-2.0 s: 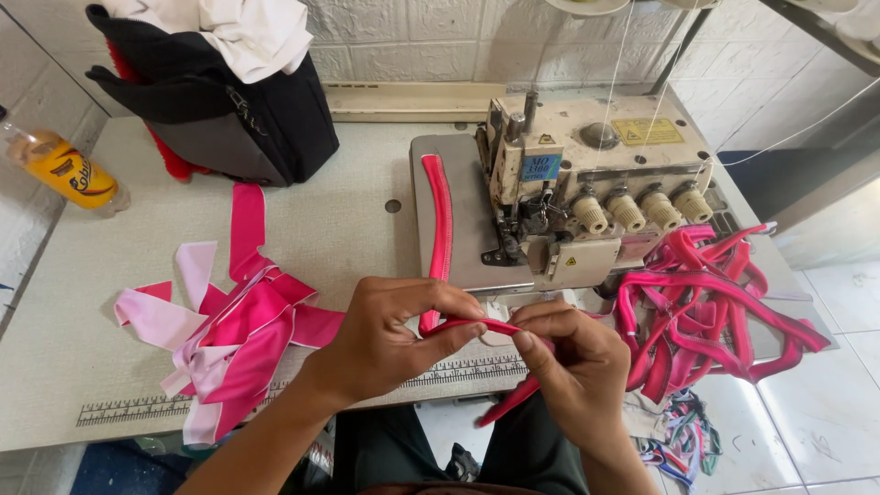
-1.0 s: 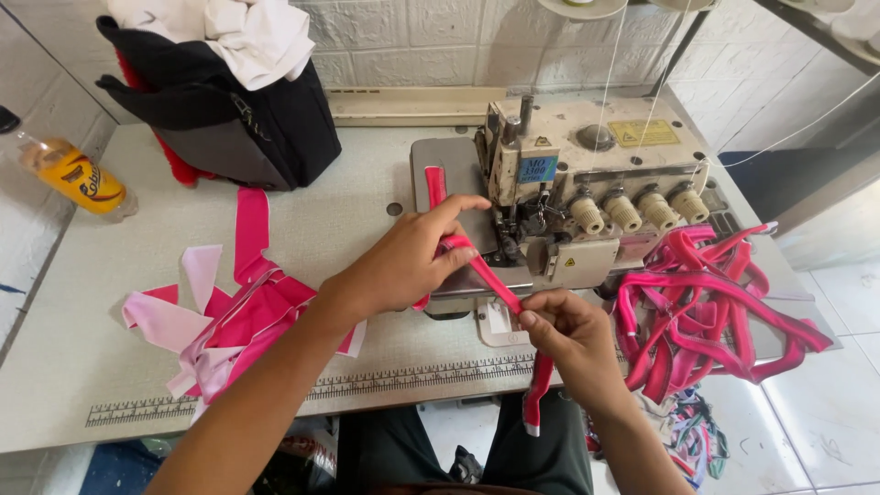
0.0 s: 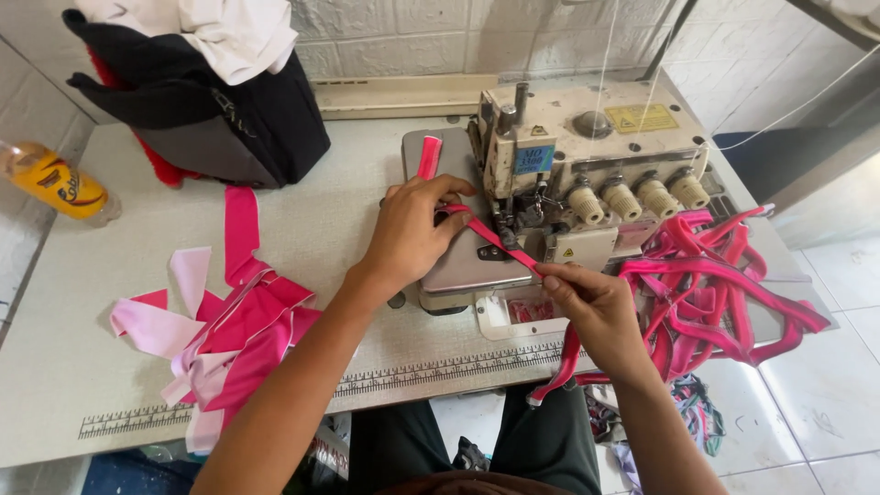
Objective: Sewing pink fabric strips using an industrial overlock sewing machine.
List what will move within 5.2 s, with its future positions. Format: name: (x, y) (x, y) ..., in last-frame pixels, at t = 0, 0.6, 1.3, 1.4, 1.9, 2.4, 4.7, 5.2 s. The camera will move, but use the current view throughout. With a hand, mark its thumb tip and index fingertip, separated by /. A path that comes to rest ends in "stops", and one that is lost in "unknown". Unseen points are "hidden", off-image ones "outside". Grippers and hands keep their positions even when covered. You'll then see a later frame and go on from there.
long folded pink fabric strip: (481, 228) (490, 216) (515, 258) (516, 257) (519, 261) (521, 263) (516, 252) (514, 254)
left hand: (467, 217)/(472, 194) (479, 198)/(471, 186) (477, 182)/(463, 171) (477, 181)/(463, 166) (522, 346)/(514, 333) (545, 350)/(548, 378) unknown
right hand: (547, 284)/(537, 271) (531, 287)/(525, 268) (537, 353)/(537, 346) (538, 363)/(541, 371) (536, 416)/(549, 425) (543, 411)/(549, 418) (531, 321)/(517, 344) (530, 316)/(514, 339)

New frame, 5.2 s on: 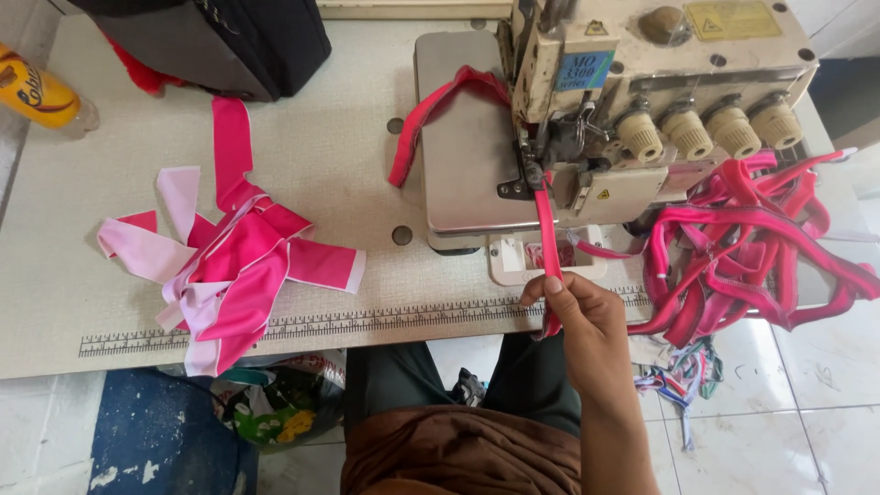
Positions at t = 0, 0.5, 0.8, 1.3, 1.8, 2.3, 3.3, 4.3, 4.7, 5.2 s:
long folded pink fabric strip: (542, 199) (547, 201) (545, 197) (544, 193) (544, 195) (545, 193) (547, 194) (521, 124) (516, 119) (508, 106)
right hand: (552, 273)/(531, 296) (554, 269)/(528, 294) (552, 279)/(528, 301) (575, 281)/(558, 307) (573, 284)/(558, 314) (571, 302)/(546, 321) (562, 365)/(551, 326) (557, 316)/(568, 343) (548, 313)/(550, 331) (544, 274)/(550, 302)

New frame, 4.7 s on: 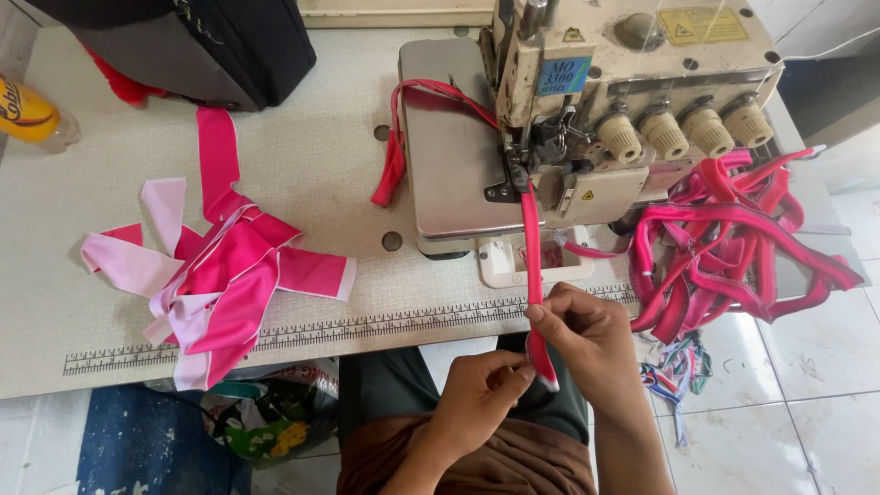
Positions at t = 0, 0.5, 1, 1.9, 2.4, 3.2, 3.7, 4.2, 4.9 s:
long folded pink fabric strip: (492, 122) (484, 110) (474, 101) (478, 100) (479, 100) (473, 93) (455, 72) stops
left hand: (533, 370)/(544, 369) (526, 369)/(537, 372) (539, 313)/(521, 274) (536, 349)/(554, 357) (572, 382)/(585, 384) (483, 336)/(503, 339) (504, 347)/(511, 341) (544, 292)/(524, 264) (548, 327)/(550, 343)
right hand: (530, 309)/(533, 327) (525, 272)/(533, 299) (525, 249)/(524, 268) (526, 318)/(523, 327) (567, 335)/(557, 337) (548, 326)/(544, 330) (528, 262)/(527, 278) (528, 253)/(525, 265) (531, 301)/(524, 309)

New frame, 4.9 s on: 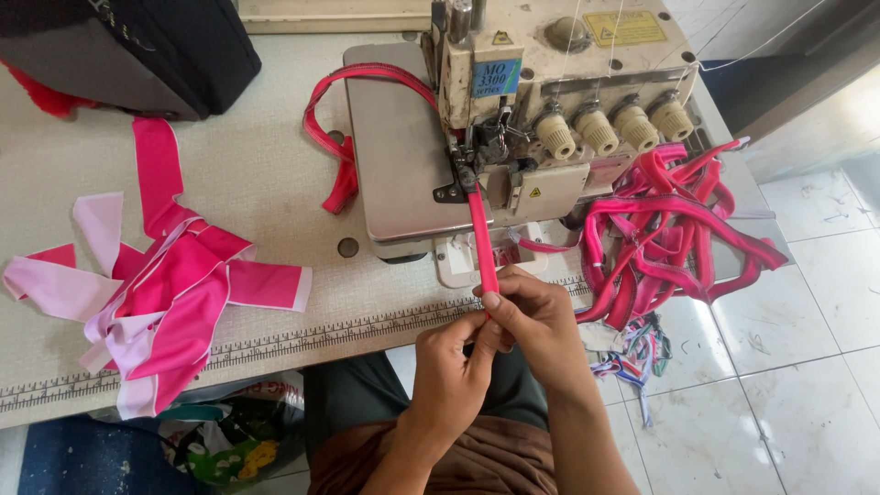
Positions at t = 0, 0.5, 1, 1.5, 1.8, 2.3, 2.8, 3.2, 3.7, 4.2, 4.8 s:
long folded pink fabric strip: (389, 71) (386, 73) (389, 74) (389, 70) (383, 68) (364, 73) (357, 67) (353, 68) (353, 65) (347, 59) (335, 56)
left hand: (501, 321)/(506, 337) (471, 299)/(478, 284) (497, 295)/(505, 309) (502, 307)/(504, 324) (458, 294)/(456, 310) (458, 295)/(456, 317) (492, 267)/(482, 271) (477, 256)/(490, 272) (486, 241)/(494, 255) (408, 230)/(428, 234) (460, 223)/(464, 216)
right hand: (485, 296)/(480, 305) (487, 318)/(485, 325) (494, 321)/(489, 336) (507, 326)/(504, 341) (495, 316)/(488, 332) (485, 257)/(481, 272) (484, 236)/(472, 249) (479, 247)/(474, 260) (481, 254)/(482, 266) (492, 244)/(486, 256) (482, 226)/(477, 243)

